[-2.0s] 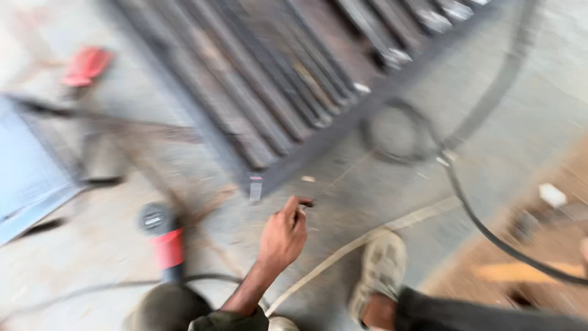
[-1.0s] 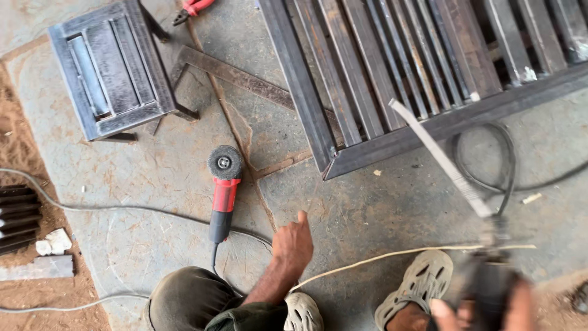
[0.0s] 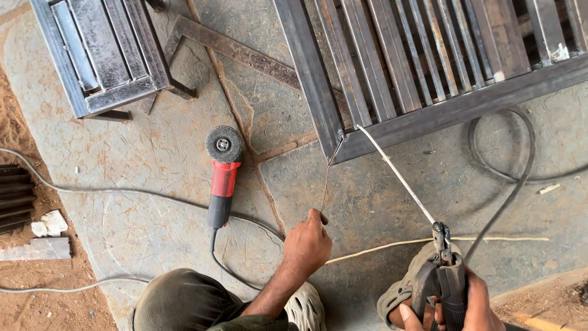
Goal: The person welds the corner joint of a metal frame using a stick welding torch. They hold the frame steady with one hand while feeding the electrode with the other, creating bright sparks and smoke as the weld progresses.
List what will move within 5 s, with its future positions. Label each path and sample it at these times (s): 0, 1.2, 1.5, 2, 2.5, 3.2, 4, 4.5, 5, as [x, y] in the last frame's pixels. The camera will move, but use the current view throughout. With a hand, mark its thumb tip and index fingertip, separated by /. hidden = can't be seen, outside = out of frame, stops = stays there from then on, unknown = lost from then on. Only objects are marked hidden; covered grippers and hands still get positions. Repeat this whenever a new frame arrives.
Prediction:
black welding electrode holder with electrode: [446, 280] [445, 275] [429, 274] [430, 275] [427, 276] [427, 275] [421, 278] [421, 279] [426, 278]
thin metal filler rod: [326, 186] [328, 173] [329, 175] [329, 174] [329, 174] [329, 173] [330, 176] [328, 182] [332, 174]
left hand: [320, 230]/[319, 221] [317, 207]/[315, 198] [317, 208]/[316, 199] [317, 207]/[315, 198] [317, 208]/[317, 198] [318, 207]/[317, 199] [319, 209]/[318, 201] stops
right hand: [414, 303]/[459, 269] [405, 302]/[448, 265] [397, 302]/[440, 261] [392, 302]/[438, 260] [392, 301]/[436, 259] [391, 302]/[438, 259] [387, 303]/[434, 260] [386, 313]/[431, 264] [389, 304]/[437, 262]

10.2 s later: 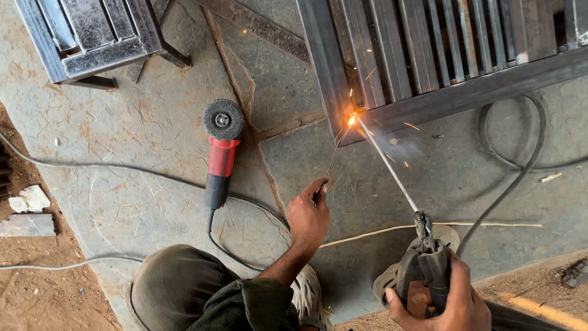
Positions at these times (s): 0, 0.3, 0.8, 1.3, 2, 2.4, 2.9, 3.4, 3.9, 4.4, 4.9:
black welding electrode holder with electrode: [431, 265] [425, 264] [421, 263] [421, 264] [422, 263] [423, 265] [420, 265] [430, 266] [419, 265] stops

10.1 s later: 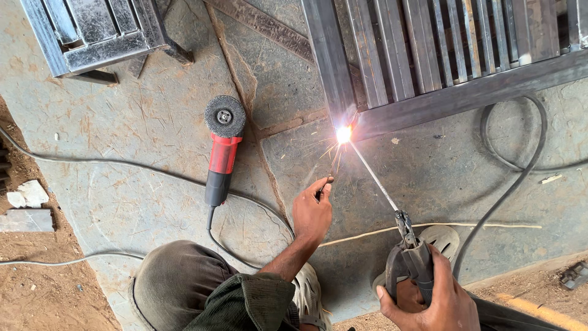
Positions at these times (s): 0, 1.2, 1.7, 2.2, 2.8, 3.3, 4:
left hand: [328, 184]/[329, 178] [323, 190]/[323, 183] [321, 191]/[321, 184] [316, 184]/[319, 180] [320, 188]/[322, 179] [324, 190]/[326, 179] [318, 189]/[320, 177]

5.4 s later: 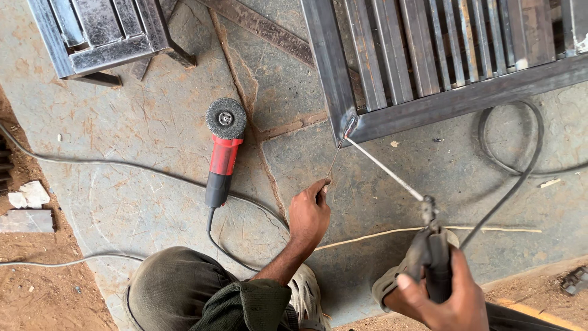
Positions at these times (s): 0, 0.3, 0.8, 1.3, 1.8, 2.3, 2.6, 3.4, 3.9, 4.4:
black welding electrode holder with electrode: [435, 254] [392, 264] [396, 261] [458, 257] [399, 265] [392, 262] [402, 266] [395, 263] [394, 262] [400, 261]
right hand: [398, 279]/[426, 251] [384, 299]/[422, 236] [391, 296]/[426, 239] [424, 281]/[469, 239] [378, 298]/[413, 244] [377, 296]/[410, 242] [379, 295]/[418, 242] [375, 296]/[411, 238] stops

